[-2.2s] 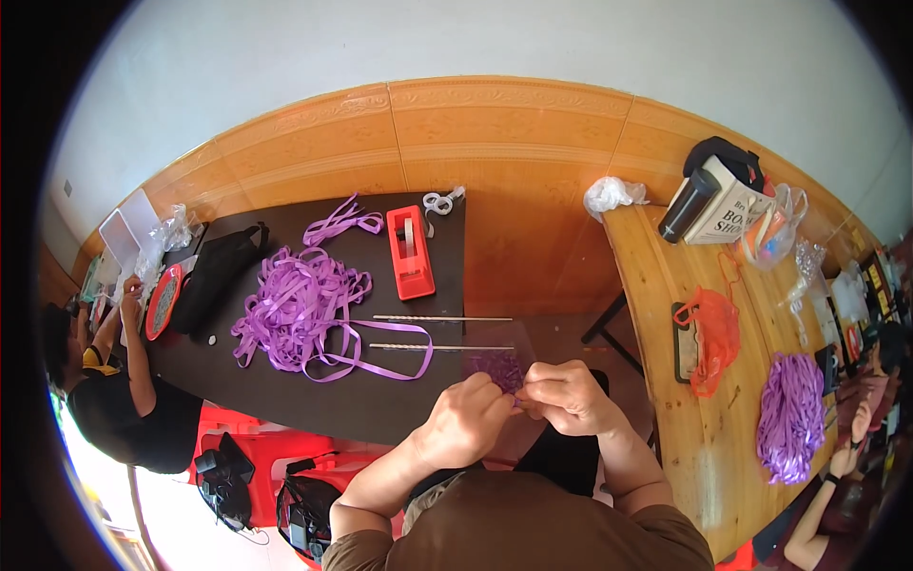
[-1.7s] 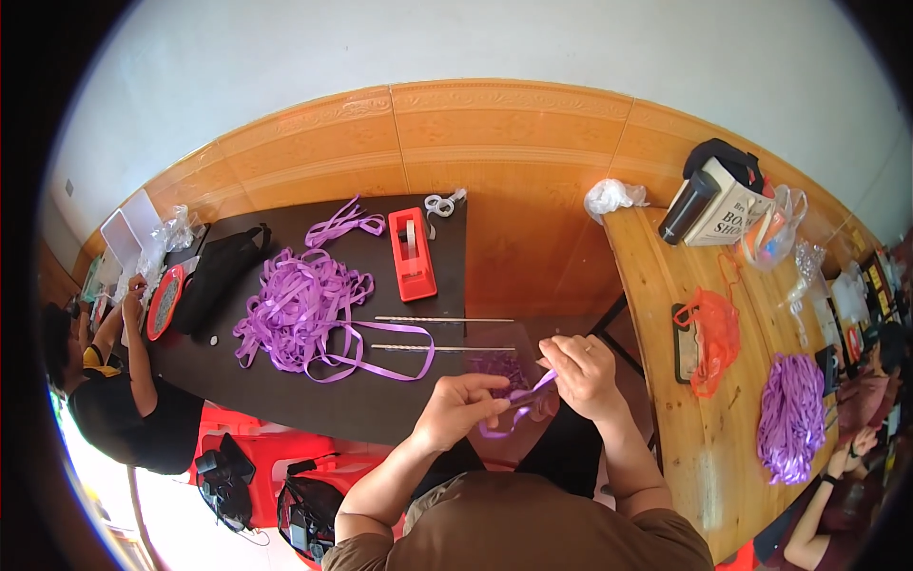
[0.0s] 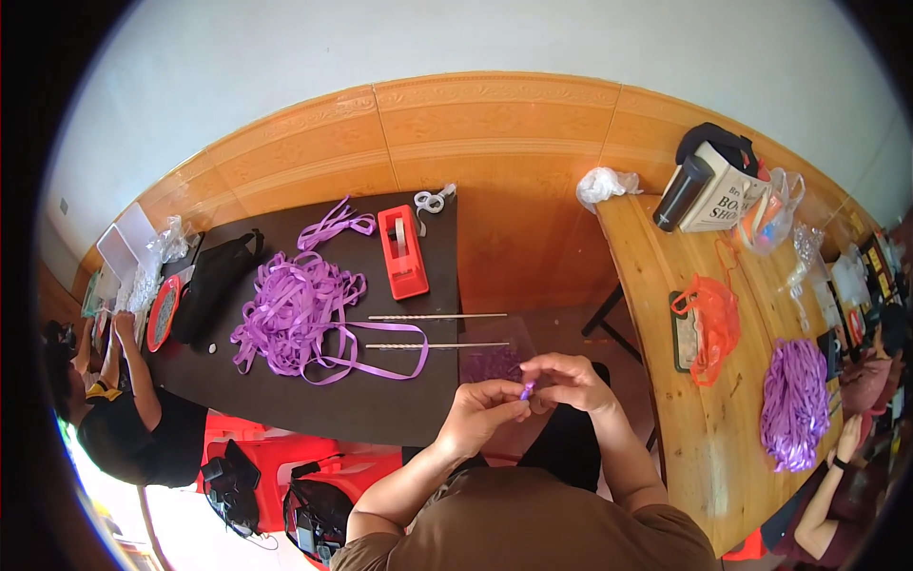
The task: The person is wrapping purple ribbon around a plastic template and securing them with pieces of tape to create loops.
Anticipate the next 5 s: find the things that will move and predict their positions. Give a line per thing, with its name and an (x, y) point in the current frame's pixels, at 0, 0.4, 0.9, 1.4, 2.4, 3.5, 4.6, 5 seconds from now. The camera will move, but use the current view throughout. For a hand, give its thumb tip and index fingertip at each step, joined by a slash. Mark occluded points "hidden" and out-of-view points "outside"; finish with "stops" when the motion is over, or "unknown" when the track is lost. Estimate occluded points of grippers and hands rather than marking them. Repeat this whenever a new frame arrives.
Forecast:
purple ribbon: (526, 391) (528, 375) (531, 361) (498, 325) (497, 362) (497, 356) (494, 317) (495, 323)
left hand: (524, 407)/(532, 395) (530, 385)/(533, 384) (529, 382)/(532, 382) (505, 353)/(506, 349) (500, 370)/(503, 368) (497, 367)/(503, 366) (509, 390)/(524, 388) (509, 371)/(515, 365)
right hand: (543, 400)/(527, 369) (532, 359)/(523, 349) (529, 341)/(529, 334) (493, 303)/(491, 291) (494, 440)/(487, 439) (501, 442)/(495, 444) (486, 297)/(490, 305) (485, 295)/(491, 302)

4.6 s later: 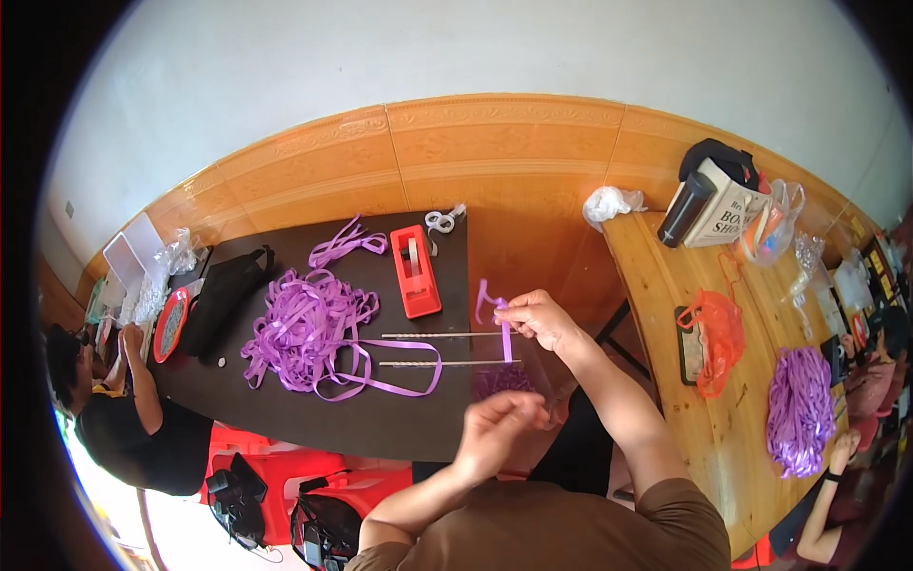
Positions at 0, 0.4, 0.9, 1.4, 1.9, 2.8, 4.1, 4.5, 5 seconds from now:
purple ribbon: (506, 334) (507, 339) (508, 347) (508, 354) (510, 374) (511, 377) (508, 333) (511, 346) (506, 350)
left hand: (523, 403)/(537, 401) (520, 386)/(526, 380) (505, 338)/(503, 322) (511, 369)/(515, 365) (511, 416)/(520, 415) (515, 443)/(530, 448) (505, 346)/(497, 330) (507, 337)/(500, 319) (505, 359)/(510, 350)
right hand: (498, 314)/(502, 322) (497, 312)/(502, 319) (507, 323)/(510, 328) (521, 401)/(521, 404) (529, 394)/(518, 379) (516, 412)/(512, 398) (501, 307)/(503, 316) (502, 327)/(502, 333) (517, 370)/(513, 373)

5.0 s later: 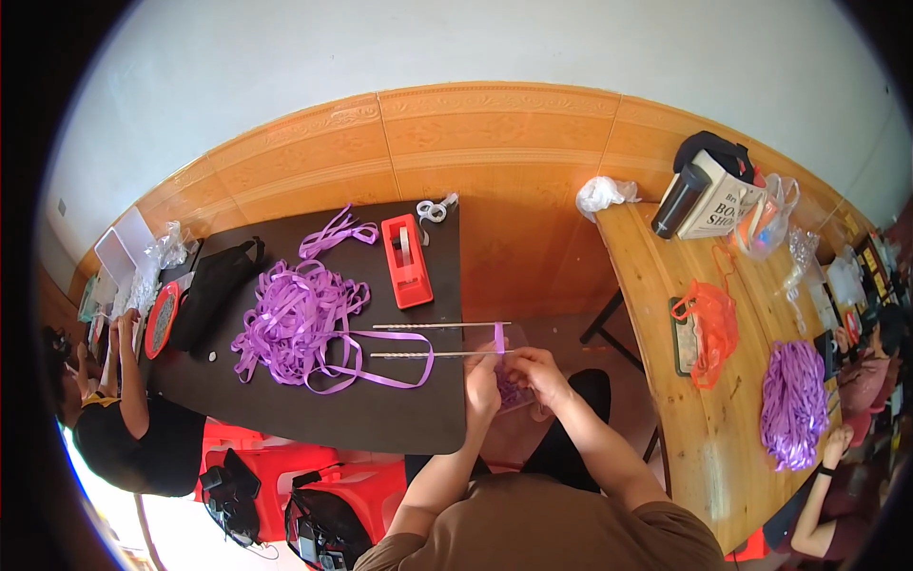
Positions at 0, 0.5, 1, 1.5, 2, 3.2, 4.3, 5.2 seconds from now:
left hand: (498, 350)/(503, 341) (497, 354)/(509, 348) (492, 355)/(506, 343) (490, 360)/(508, 355) (486, 356)/(511, 354) (485, 357)/(506, 351) (476, 352)/(509, 354) (485, 342)/(499, 357)
right hand: (511, 361)/(507, 365) (505, 368)/(500, 369) (505, 368)/(503, 373) (505, 367)/(502, 374) (510, 364)/(505, 372) (414, 277)/(415, 283) (490, 310)/(495, 319) (508, 338)/(513, 341)

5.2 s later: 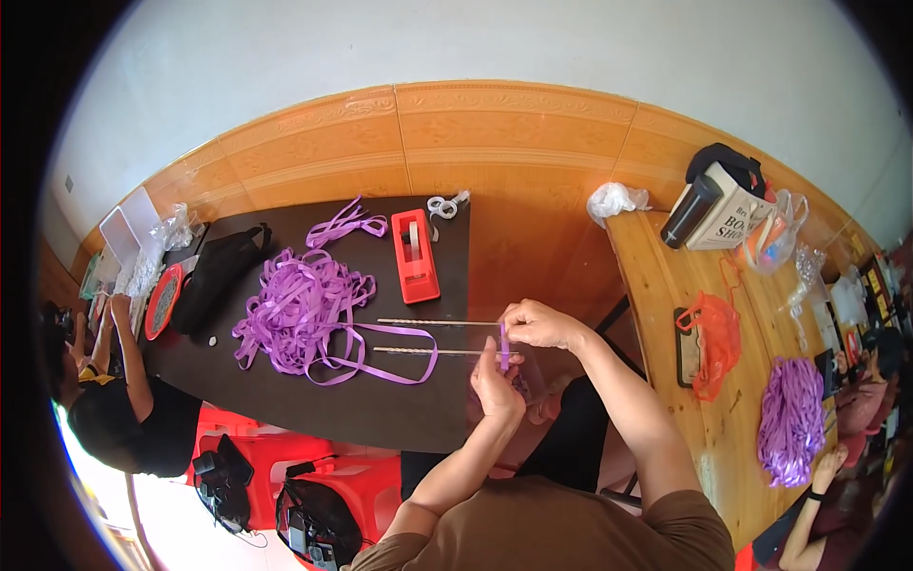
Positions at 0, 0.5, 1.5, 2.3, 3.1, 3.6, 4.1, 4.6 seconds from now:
left hand: (487, 342)/(500, 358) (496, 340)/(502, 348) (498, 341)/(500, 348) (501, 349)/(507, 354) stops
right hand: (510, 340)/(515, 343) (509, 337)/(514, 341) (522, 319)/(518, 337) (504, 343)/(498, 347) (521, 334)/(506, 340) (502, 343)/(501, 342) (505, 343)/(507, 343) (522, 346)/(519, 343)

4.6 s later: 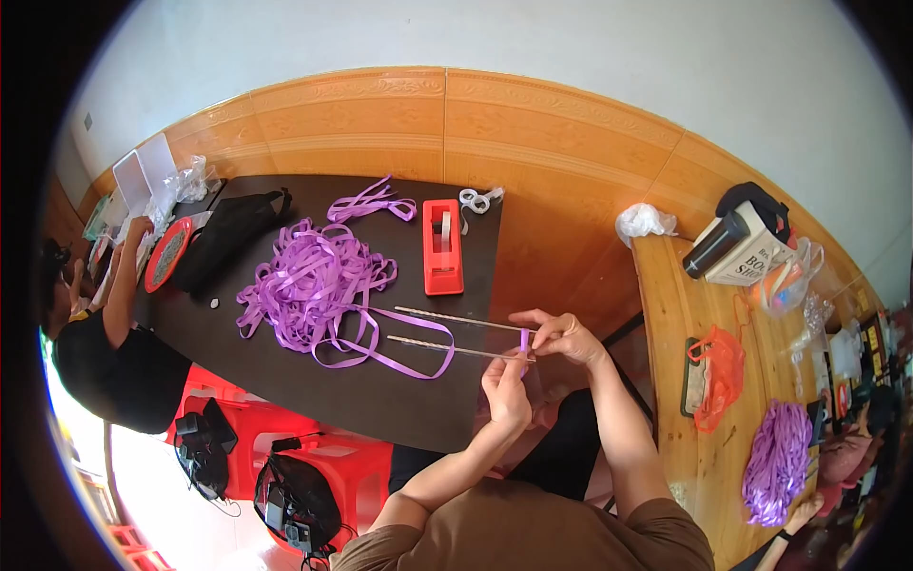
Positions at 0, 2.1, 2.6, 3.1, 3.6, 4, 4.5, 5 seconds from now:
purple ribbon: (401, 368) (505, 390) (537, 405) (530, 406) (551, 363) (522, 342) (512, 364) (507, 379)
left hand: (520, 356)/(523, 356) (426, 399)/(429, 400) (527, 406)/(538, 407) (539, 420)/(546, 410) (546, 378)/(553, 379) (519, 359)/(525, 356) (513, 368)/(518, 368) (509, 400)/(510, 397)
right hand: (537, 354)/(535, 351) (612, 379)/(614, 382) (546, 405)/(544, 390) (545, 404)/(538, 390) (556, 337)/(552, 329) (528, 320)/(522, 313) (496, 428)/(489, 425) (492, 446)/(484, 444)

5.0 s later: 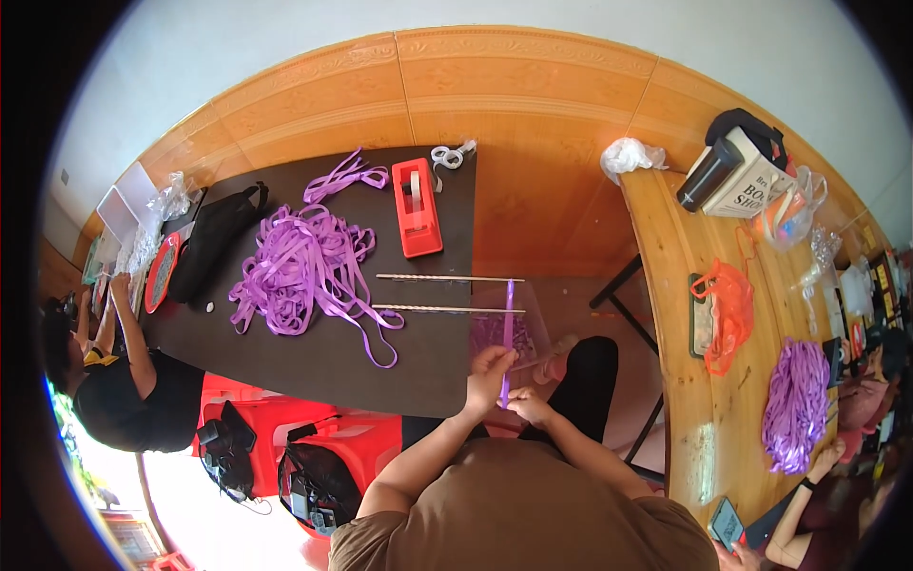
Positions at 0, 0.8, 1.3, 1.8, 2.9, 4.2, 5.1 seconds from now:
purple ribbon: (508, 335) (513, 335) (511, 324) (514, 328) (512, 301) (511, 319) (510, 337)
left hand: (510, 356)/(511, 354) (515, 346)/(522, 341) (515, 342)/(522, 348) (509, 348)/(522, 355) (509, 292)/(506, 271) (505, 360)/(517, 371) (501, 402)/(524, 408)
right hand: (502, 406)/(494, 405) (505, 425)/(498, 422) (546, 337)/(549, 322) (514, 337)/(512, 324) (509, 271)/(516, 275) (520, 355)/(511, 339) (518, 357)/(511, 347)

